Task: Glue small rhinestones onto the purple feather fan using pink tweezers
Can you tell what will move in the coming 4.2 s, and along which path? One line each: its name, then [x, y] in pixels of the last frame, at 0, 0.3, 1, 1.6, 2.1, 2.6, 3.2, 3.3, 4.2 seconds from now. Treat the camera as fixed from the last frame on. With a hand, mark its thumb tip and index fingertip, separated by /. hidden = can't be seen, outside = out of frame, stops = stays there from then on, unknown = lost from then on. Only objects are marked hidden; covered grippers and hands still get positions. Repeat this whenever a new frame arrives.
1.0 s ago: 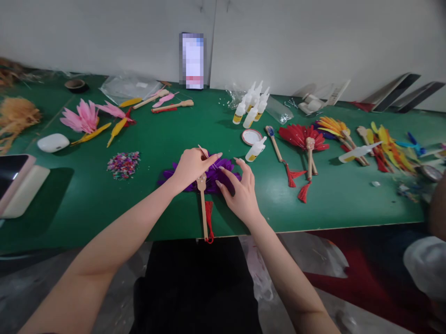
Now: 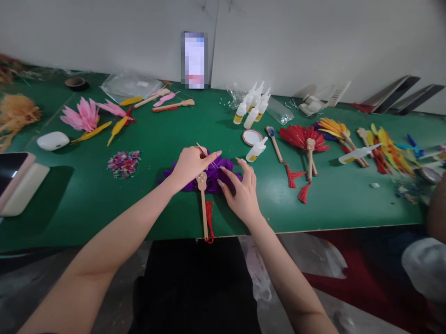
pink tweezers: [206, 156] [203, 152] [171, 132] [200, 139] [182, 129] [192, 137] [196, 115] [226, 116] hidden
small white glue bottle with yellow label: [256, 150] [256, 150] [256, 150] [256, 150] [256, 150] [256, 150] [281, 147] stops
left hand: [220, 153]/[203, 166] [219, 150]/[200, 165] [190, 121]/[170, 145] [221, 128]/[199, 153] [195, 116]/[188, 141] [201, 127]/[205, 139] [211, 108]/[210, 122] [240, 111]/[236, 117] [266, 124]/[261, 119]
right hand: [222, 181]/[222, 169] [224, 180]/[223, 169] [316, 169]/[312, 153] [217, 162]/[218, 160] [226, 141]/[228, 155] [258, 149]/[264, 143] [267, 143]/[272, 139] [269, 144]/[274, 140] [265, 145]/[267, 143]

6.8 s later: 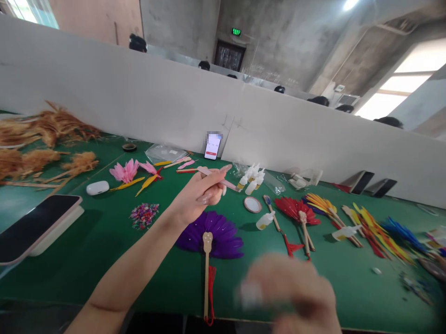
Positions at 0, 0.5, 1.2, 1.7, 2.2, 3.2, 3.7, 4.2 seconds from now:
pink tweezers: [217, 179] [208, 180] [206, 172] [212, 214] [216, 233] hidden hidden [217, 201]
left hand: [230, 170]/[216, 192] [222, 165]/[210, 195] [223, 164]/[216, 185] [251, 218]/[254, 204] [239, 238]/[244, 217] unknown

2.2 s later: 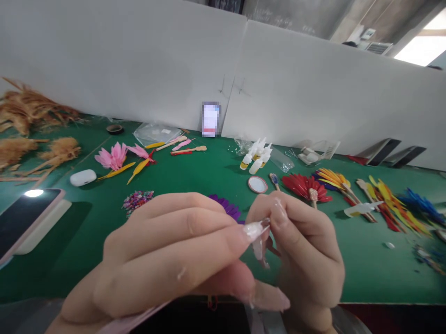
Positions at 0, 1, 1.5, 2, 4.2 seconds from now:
pink tweezers: [188, 283] hidden hidden [185, 225] [182, 232]
right hand: [264, 209]/[256, 249] [254, 211]/[271, 260] [255, 212]/[267, 265] [260, 217]/[256, 269] [265, 219]/[265, 269]

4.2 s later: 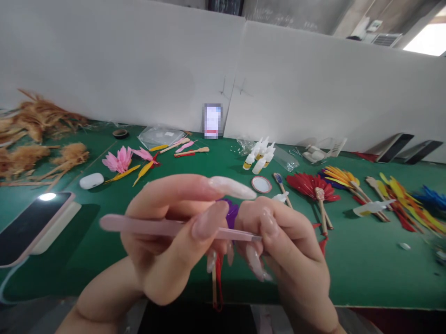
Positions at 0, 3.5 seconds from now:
left hand: [217, 213]/[223, 194] [223, 270]/[221, 240]
right hand: [262, 216]/[264, 266] [238, 228]/[239, 237]

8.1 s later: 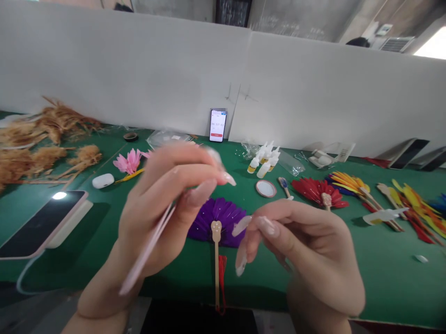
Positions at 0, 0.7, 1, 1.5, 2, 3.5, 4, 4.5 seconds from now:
pink tweezers: [149, 247] [185, 273] [173, 237] [195, 286] [163, 258] [200, 227] [222, 290] [209, 261]
left hand: [208, 190]/[241, 187] [250, 209]/[250, 216] [228, 182]/[225, 210] [225, 222]/[234, 245] [227, 199]/[230, 216] [254, 215]/[238, 241] [241, 230]/[233, 253] [246, 216]/[228, 239]
right hand: [253, 222]/[249, 236] [242, 214]/[244, 224] [251, 216]/[252, 227] [245, 227]/[253, 250] [250, 223]/[263, 250] [248, 255]/[265, 253] [251, 270]/[269, 258] [240, 264]/[275, 265]

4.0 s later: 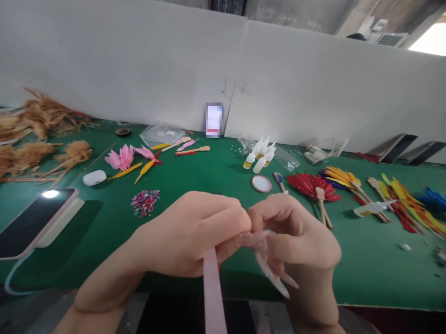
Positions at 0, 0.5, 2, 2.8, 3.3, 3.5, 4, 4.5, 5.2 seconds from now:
pink tweezers: [213, 286] [200, 257] [195, 275] [192, 276] [190, 275] [192, 275] [195, 274] [193, 274] [190, 273]
left hand: [234, 225]/[225, 248] [239, 211]/[220, 234] [249, 211]/[251, 218] [255, 209]/[249, 222] [255, 217]/[253, 220] [254, 215]/[251, 222] [260, 218]/[246, 221] [249, 211]/[247, 219] [249, 220]/[251, 224]
right hand: [243, 264]/[261, 252] [232, 259]/[267, 259] [243, 205]/[258, 240] [242, 201]/[261, 243] [245, 205]/[262, 241] [241, 202]/[256, 240] [244, 209]/[257, 240] [235, 206]/[251, 243] [240, 209]/[253, 241]

